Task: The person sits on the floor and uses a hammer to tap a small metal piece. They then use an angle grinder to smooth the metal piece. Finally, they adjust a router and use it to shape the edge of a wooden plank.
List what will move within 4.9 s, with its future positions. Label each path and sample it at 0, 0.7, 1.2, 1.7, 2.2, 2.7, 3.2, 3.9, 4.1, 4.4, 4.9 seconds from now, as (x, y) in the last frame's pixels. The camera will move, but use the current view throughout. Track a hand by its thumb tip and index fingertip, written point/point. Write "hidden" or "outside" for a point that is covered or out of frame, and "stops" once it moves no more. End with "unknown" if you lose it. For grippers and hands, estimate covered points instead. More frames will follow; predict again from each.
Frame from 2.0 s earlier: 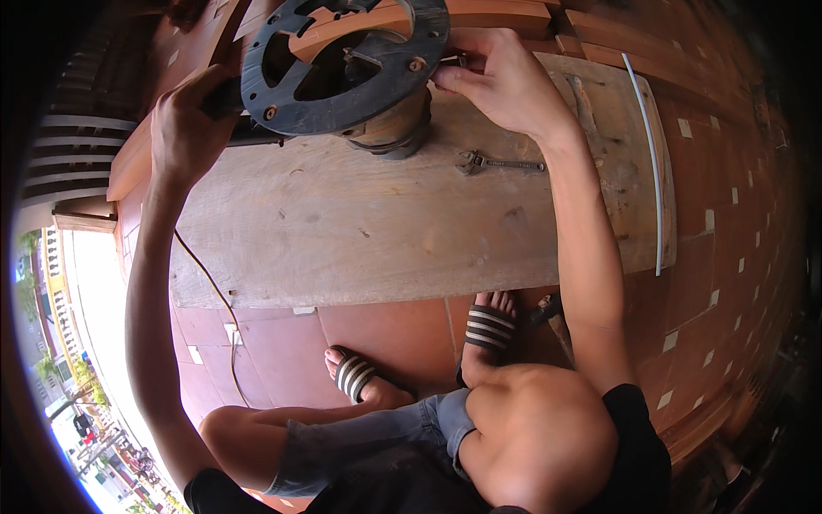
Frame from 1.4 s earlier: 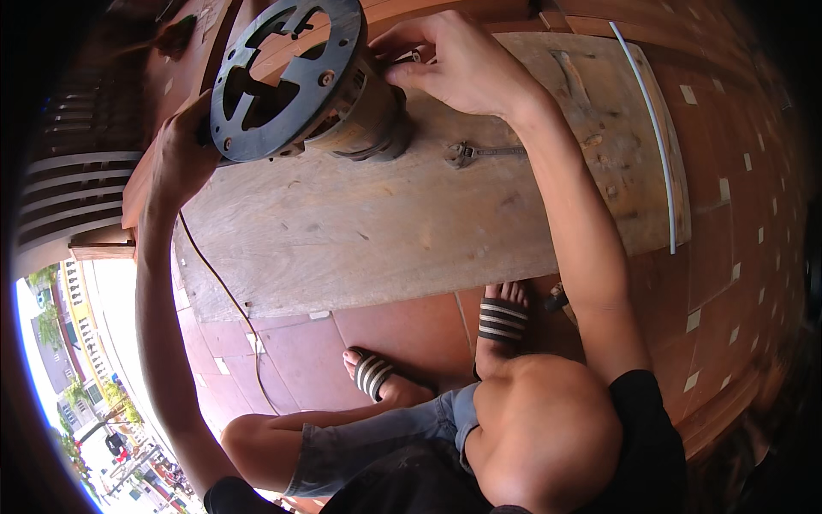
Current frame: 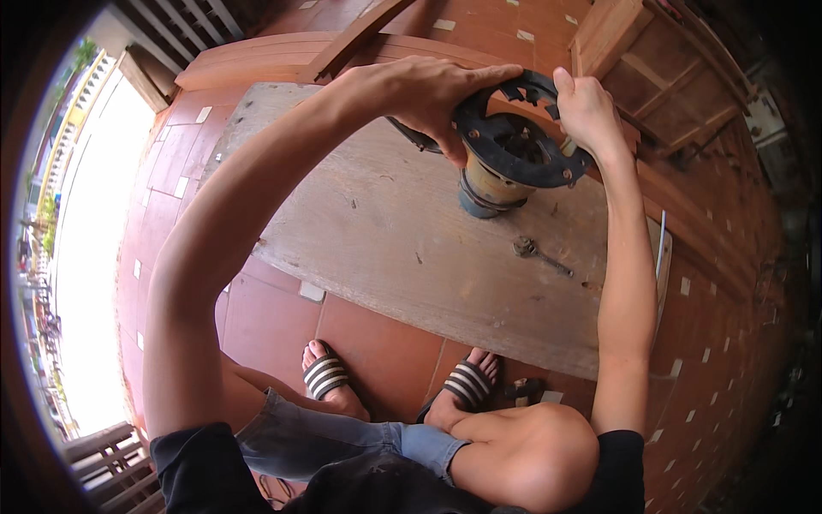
blue and beige electric router: (503, 157) (502, 157) (511, 188) (508, 191) (489, 166) (465, 160) (477, 157) (494, 165) stops
left hand: (453, 160)/(513, 70) (457, 145)/(516, 67) (435, 177)/(494, 91) (443, 168)/(464, 77) (455, 161)/(476, 65) (431, 152)/(470, 65) (421, 131)/(485, 59) (493, 38)/(477, 14) (473, 48)/(456, 29) (486, 23)/(462, 20) (480, 16)/(458, 21)
right hand: (555, 66)/(562, 99) (543, 62)/(554, 110) (542, 76)/(566, 130) (530, 84)/(525, 107) (537, 93)/(532, 115) (497, 88)/(496, 84) (510, 73)/(505, 74) (571, 70)/(570, 102) (560, 72)/(561, 100) (568, 62)/(571, 89) (578, 55)/(579, 80)

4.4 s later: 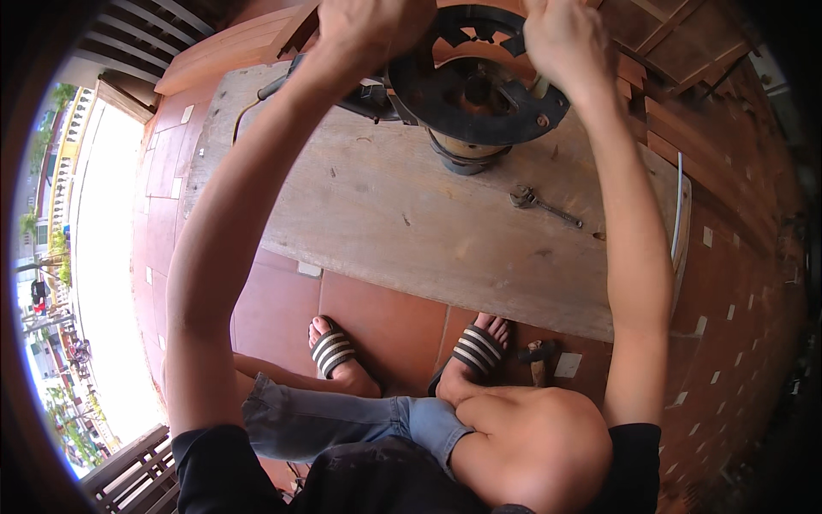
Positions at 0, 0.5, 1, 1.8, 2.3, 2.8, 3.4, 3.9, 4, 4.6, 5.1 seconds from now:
blue and beige electric router: (475, 105) (472, 108) (472, 109) (474, 109) (460, 96) (455, 84) (455, 83) (457, 86) (456, 85) (456, 82) (454, 75)
adjustable wrench: (543, 206) (543, 206) (543, 206) (543, 206) (543, 206) (543, 206) (543, 206) (543, 206) (543, 206) (542, 206) (537, 97)
left hand: outside outside outside (453, 127)/(433, 30) (414, 56)/(426, 9) (409, 44)/(429, 5) (408, 42)/(430, 5) (412, 41)/(429, 5) (411, 40)/(428, 5) (406, 39)/(422, 6) (424, 31)/(427, 8)
right hand: outside/(551, 15) outside/(560, 4) outside/(542, 10) (559, 88)/(542, 106) (532, 95)/(523, 91) (533, 60)/(528, 95) (527, 68)/(525, 97) (529, 72)/(528, 91) (529, 69)/(527, 91) (543, 219)/(548, 201) (530, 110)/(535, 110)

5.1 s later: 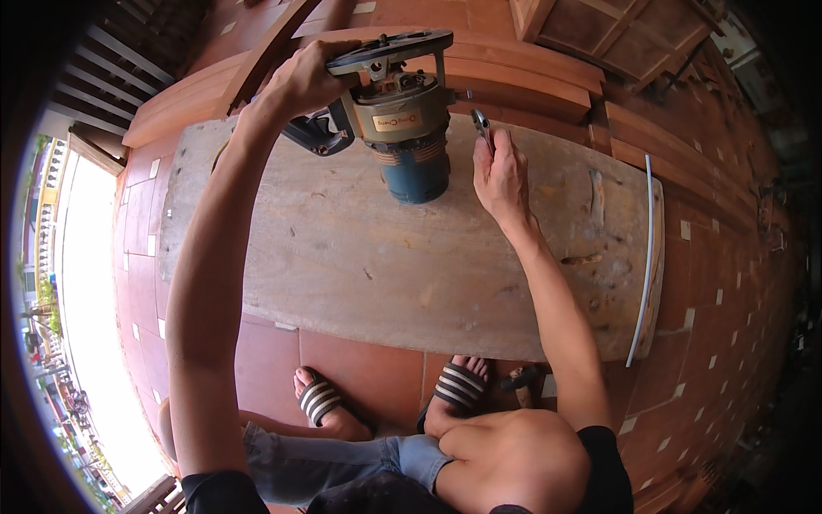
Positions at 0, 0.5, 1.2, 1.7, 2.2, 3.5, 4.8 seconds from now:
blue and beige electric router: (401, 116) (404, 115) (410, 115) (410, 118) (422, 143) (394, 125) (408, 124)
adjustable wrench: (485, 134) (474, 111) (483, 114) (480, 109) (499, 146) (466, 108) (490, 130)
left hand: (363, 74)/(365, 47) (361, 74)/(358, 51) (371, 72)/(366, 52) (370, 79)/(361, 58) (370, 143)/(372, 68) (338, 84)/(354, 51) (362, 78)/(366, 50)
right hand: (483, 143)/(489, 142) (472, 117)/(478, 120) (480, 124)/(486, 127) (481, 120)/(483, 125) (520, 160)/(525, 163) (465, 118)/(450, 133) (492, 139)/(473, 172)

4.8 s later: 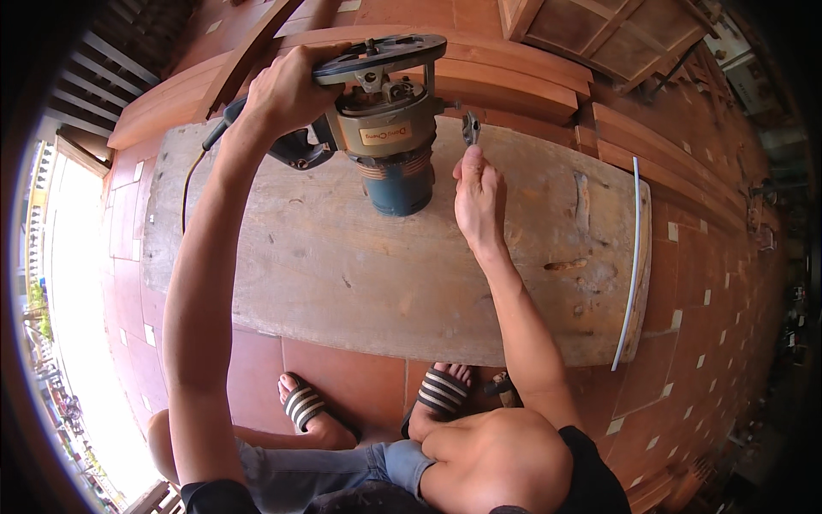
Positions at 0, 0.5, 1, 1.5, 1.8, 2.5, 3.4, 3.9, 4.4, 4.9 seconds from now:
blue and beige electric router: (388, 128) (380, 127) (382, 128) (391, 148) (393, 159) (400, 181) (382, 188) (395, 175) (380, 193) (377, 197)
adjustable wrench: (471, 137) (455, 113) (455, 114) (469, 168) (475, 188) hidden (545, 256) (620, 292) hidden hidden
long wooden plank with chalk marks: (652, 136) (652, 136) (652, 136) (652, 136) (652, 136) (652, 136) (652, 136) (652, 136) (652, 136) (677, 160)
left hand: (341, 81)/(346, 52) (332, 77)/(342, 54) (328, 82)/(340, 54) (346, 143)/(353, 73) (347, 167)/(360, 97) (353, 190)/(369, 118) (304, 208)/(316, 107) (304, 205)/(288, 182) (302, 243)/(286, 229) (313, 239)/(296, 224)
right hand: (475, 144)/(456, 177) (457, 120)/(448, 140) (457, 122)/(446, 144) (464, 175)/(456, 186) (469, 193)/(458, 208) (474, 213)/(464, 233) (538, 262)/(535, 271) (607, 297)/(616, 294) (596, 167)/(608, 162) (576, 133)/(607, 119)

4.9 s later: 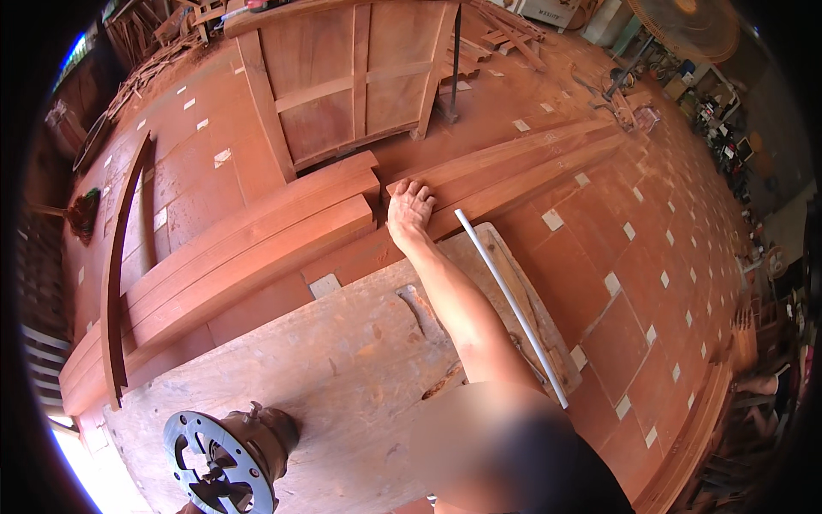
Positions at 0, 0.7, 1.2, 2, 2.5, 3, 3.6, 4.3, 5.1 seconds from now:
blue and beige electric router: (242, 456) (235, 456) (237, 461) (233, 436) (234, 459) stops
long wooden plank with chalk marks: (503, 157) (494, 155) (512, 133) (459, 276) (434, 305) (428, 288) (417, 296) (336, 502) hidden
left hand: (231, 499)/(216, 493) (229, 509)/(216, 503) (229, 510)/(215, 502) (217, 506)/(198, 484) (404, 493)/(350, 456) (426, 433)/(393, 415) (411, 459)/(376, 441) outside unknown
right hand: (393, 215)/(411, 179) (390, 194)/(394, 190) (413, 150)/(413, 156) (451, 467)/(457, 468) (422, 469)/(420, 466) (419, 462)/(425, 451) (438, 267)/(417, 274) (421, 287)/(372, 281) unknown

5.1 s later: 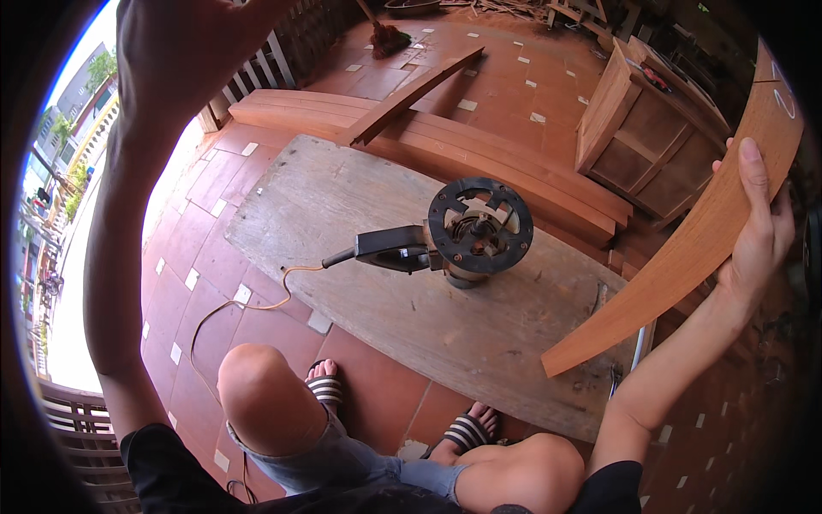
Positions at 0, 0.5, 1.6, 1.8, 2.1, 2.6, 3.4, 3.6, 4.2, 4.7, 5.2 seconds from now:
blue and beige electric router: (473, 239) (473, 239) (473, 239) (473, 239) (473, 239) (463, 242) (440, 256) (454, 209) (432, 167) (425, 173) (431, 177)
long wooden plank with chalk marks: (719, 212) (240, 85) (345, 215) (372, 198) (374, 200) (347, 233) stops
left hand: outside (144, 94)/(126, 78) (325, 251)/(316, 238) (368, 223)/(357, 210) (371, 222)/(361, 206) (393, 196)/(394, 182) (440, 192)/(429, 203) (457, 156)/(449, 165) (437, 148)/(444, 141) (392, 183)/(393, 171) (406, 192)/(396, 184)
right hand: (748, 143)/(745, 137) (354, 128)/(352, 60) (352, 120)/(369, 119) (388, 303)/(397, 311) (401, 278)/(383, 271) (409, 303)/(398, 301) (427, 333)/(434, 311) (424, 285)/(443, 267) (410, 226)/(419, 224) (409, 220)/(418, 214) (423, 222)/(428, 213)

